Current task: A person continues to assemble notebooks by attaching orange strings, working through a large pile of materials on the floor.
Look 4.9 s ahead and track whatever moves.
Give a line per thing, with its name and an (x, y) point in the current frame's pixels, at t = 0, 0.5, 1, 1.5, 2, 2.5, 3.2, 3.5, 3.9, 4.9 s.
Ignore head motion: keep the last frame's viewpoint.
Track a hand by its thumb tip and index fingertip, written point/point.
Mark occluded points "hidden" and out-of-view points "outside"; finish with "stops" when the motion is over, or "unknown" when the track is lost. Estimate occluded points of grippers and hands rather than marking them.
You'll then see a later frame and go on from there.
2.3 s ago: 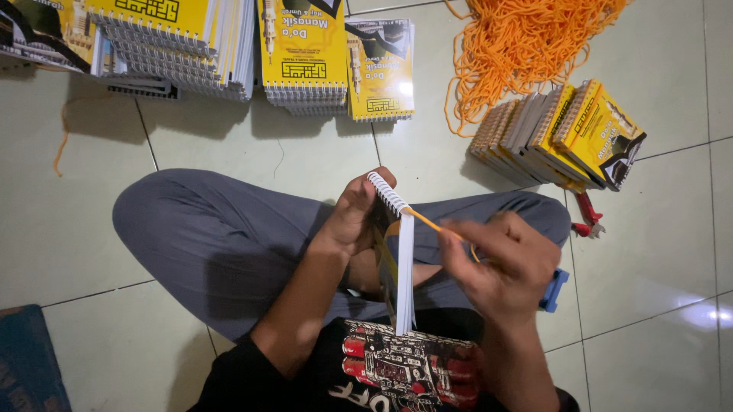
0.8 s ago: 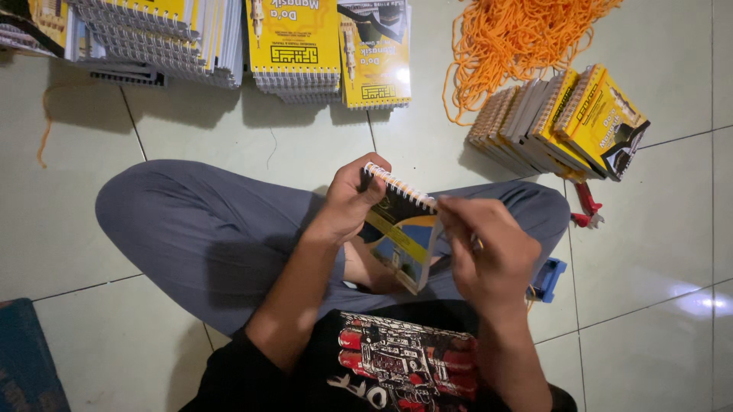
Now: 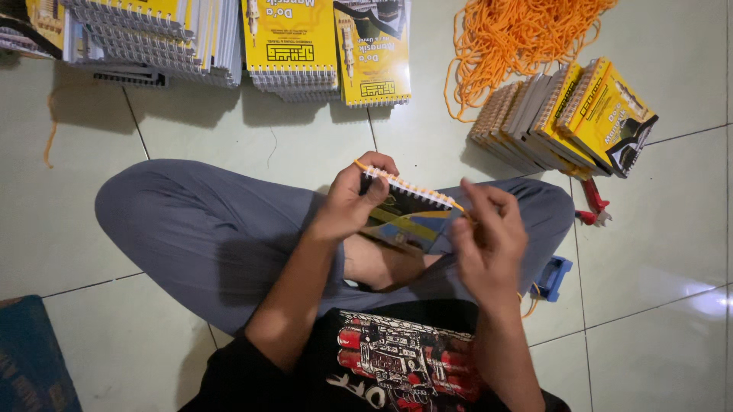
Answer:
yellow spiral notebook: (407, 214) (477, 141) (463, 154) stops
orange string: (460, 209) (356, 140) (474, 246) (491, 233) (496, 230) (465, 198) (462, 171) (461, 170) (447, 183) (387, 180)
left hand: (388, 182)/(397, 179) (381, 153)/(423, 165) (401, 304)/(426, 307) (408, 193)/(406, 209) (409, 186)/(428, 168) (461, 183)/(467, 181) (466, 187)/(468, 180) (466, 187)/(469, 182) (445, 238)/(445, 234) (448, 215)/(462, 203)
right hand: (458, 223)/(467, 192) (464, 188)/(472, 173) (479, 286)/(494, 298) (589, 293)/(581, 306) (644, 290)/(633, 292) (480, 199)/(490, 187) (463, 202)/(470, 195) (465, 202)/(469, 192) (458, 236)/(452, 232) (459, 208)/(456, 207)

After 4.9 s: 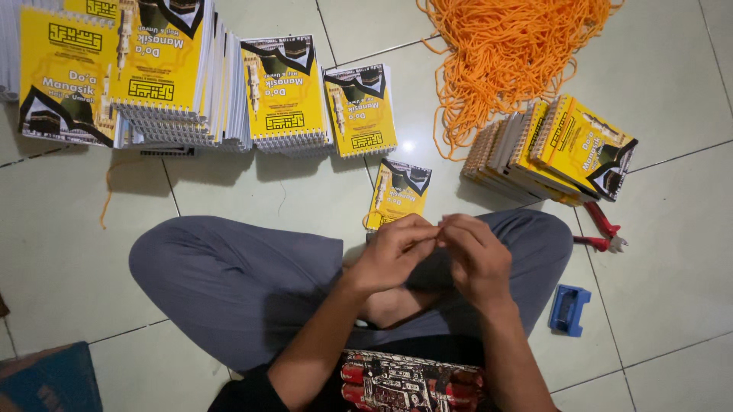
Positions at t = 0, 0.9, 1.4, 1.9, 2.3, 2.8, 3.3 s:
orange string: (376, 220) (439, 236) (435, 232) (435, 223) (440, 223) (438, 235) (450, 238)
left hand: (435, 248)/(448, 236) (433, 248)/(443, 241) (430, 232)/(440, 237) (429, 228)/(435, 226) (433, 232)/(441, 225) (439, 240)/(447, 236) (439, 248)/(446, 244)
right hand: (443, 241)/(440, 241) (441, 248)/(450, 230) (441, 239)/(444, 235) (437, 234)/(444, 229) (448, 229)/(449, 230) (456, 234)/(452, 242) (468, 234)/(460, 243)

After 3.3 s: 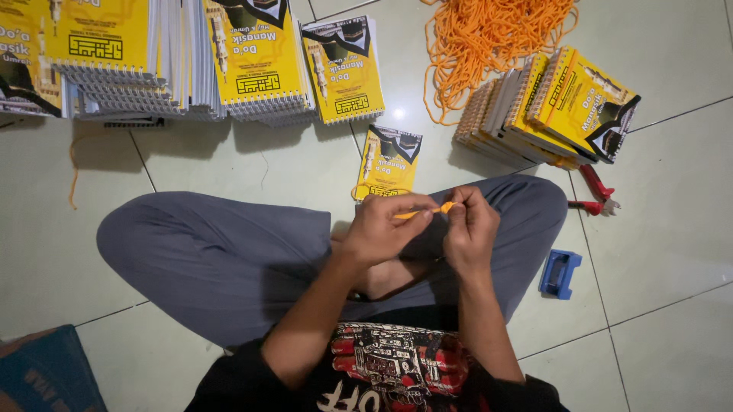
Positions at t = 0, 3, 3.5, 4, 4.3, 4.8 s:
yellow spiral notebook: (388, 162) (330, 138) (324, 96) (384, 130) (475, 185) (509, 214)
orange string: (441, 208) hidden (391, 153) (454, 183) (484, 188) (554, 220)
left hand: (430, 219)/(437, 215) (331, 149)/(320, 139) (302, 96)/(282, 82) (382, 116)/(362, 94) (470, 196)/(461, 184) (528, 237)/(532, 227)

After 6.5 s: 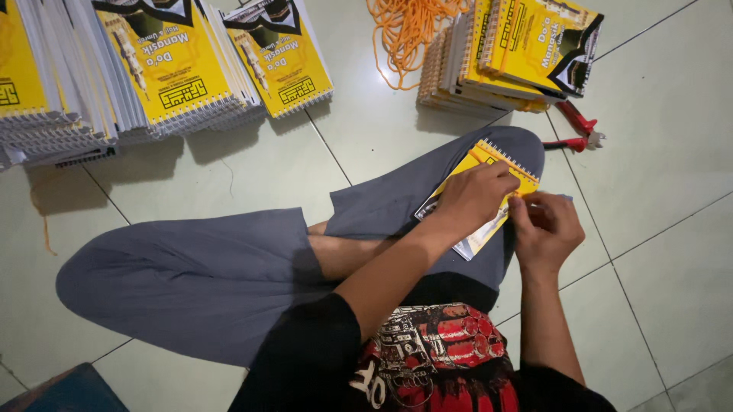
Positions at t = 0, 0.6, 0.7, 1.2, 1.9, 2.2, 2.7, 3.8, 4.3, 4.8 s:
yellow spiral notebook: (483, 200) (489, 204) (490, 204) (494, 206) (488, 203) (486, 204) (481, 200) (551, 47) (536, 50) (535, 51)
orange string: (513, 192) (524, 193) (524, 190) (524, 195) (516, 190) (515, 192) (499, 180) (520, 39) (516, 39) (514, 36)
left hand: (511, 198)/(520, 195) (516, 196)/(514, 199) (518, 196)/(513, 200) (523, 198)/(515, 204) (505, 201)/(512, 201) (504, 203)/(515, 193) (471, 203)/(449, 182) (402, 194)/(400, 185) (483, 46)/(459, 29) (478, 47)/(459, 25)
right hand: (516, 200)/(529, 203) (527, 201)/(541, 187) (528, 200)/(535, 186) (527, 202)/(533, 207) (525, 210)/(524, 189) (524, 212)/(521, 197) (517, 205)/(528, 180) (609, 43)/(600, 46) (579, 50)/(580, 55) (589, 52)/(576, 55)

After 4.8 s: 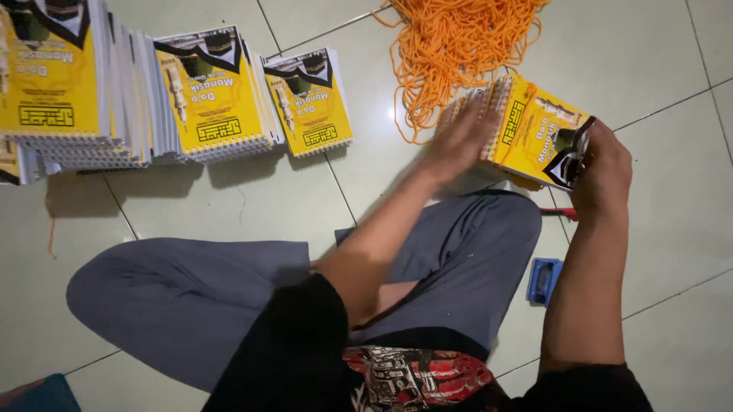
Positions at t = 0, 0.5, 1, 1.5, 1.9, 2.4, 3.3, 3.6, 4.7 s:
yellow spiral notebook: (307, 102) (307, 102) (307, 102) (307, 102) (307, 102) (307, 102) (334, 220) (329, 218) (312, 248)
orange string: hidden (398, 114) (403, 202) (448, 286) (417, 300) (390, 241) (557, 344) (471, 314) (420, 252)
left hand: (491, 123)/(474, 98) (398, 154)/(401, 149) (411, 276)/(400, 277) (291, 281)/(288, 290) (335, 291)/(328, 296) (355, 213)/(351, 193) (306, 195)/(309, 175) (312, 202)/(326, 180) (293, 223)/(317, 194)
right hand: (588, 139)/(577, 140) (627, 212)/(577, 191) (406, 282)/(423, 254) (610, 322)/(601, 330) (549, 299)/(568, 276) (399, 254)/(397, 252) (386, 251)/(399, 194) (365, 229)/(361, 211) (369, 198)/(380, 190)

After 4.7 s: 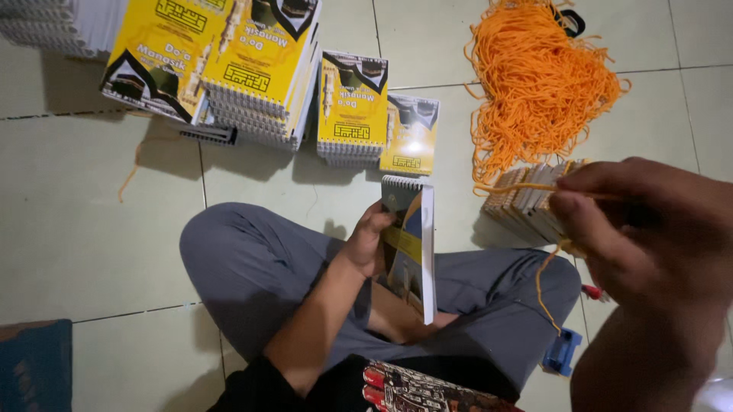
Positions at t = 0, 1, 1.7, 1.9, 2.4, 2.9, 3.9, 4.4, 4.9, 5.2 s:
yellow spiral notebook: (410, 246) (411, 250) (413, 251) (414, 252) (415, 255) (420, 259) (433, 231) (487, 200) (466, 218) (459, 212)
orange string: (547, 257) (503, 257) (505, 258) (502, 260) (463, 240) (450, 221) (427, 215) (460, 208) (441, 236) (533, 263)
left hand: (395, 221)/(415, 204) (400, 226)/(417, 212) (401, 229)/(417, 217) (400, 229)/(417, 216) (402, 233)/(417, 219) (407, 237)/(420, 220) (426, 232)/(437, 209) (423, 247)/(431, 268) (381, 302)/(364, 340) (442, 275)/(426, 305)
right hand: (560, 194)/(570, 191) (491, 230)/(496, 232) (488, 223)/(493, 228) (478, 226)/(484, 231) (476, 249)/(476, 249) (458, 235)/(453, 230) (445, 249)/(449, 227) (484, 221)/(493, 213) (459, 248)/(457, 238) (434, 255)/(443, 234)

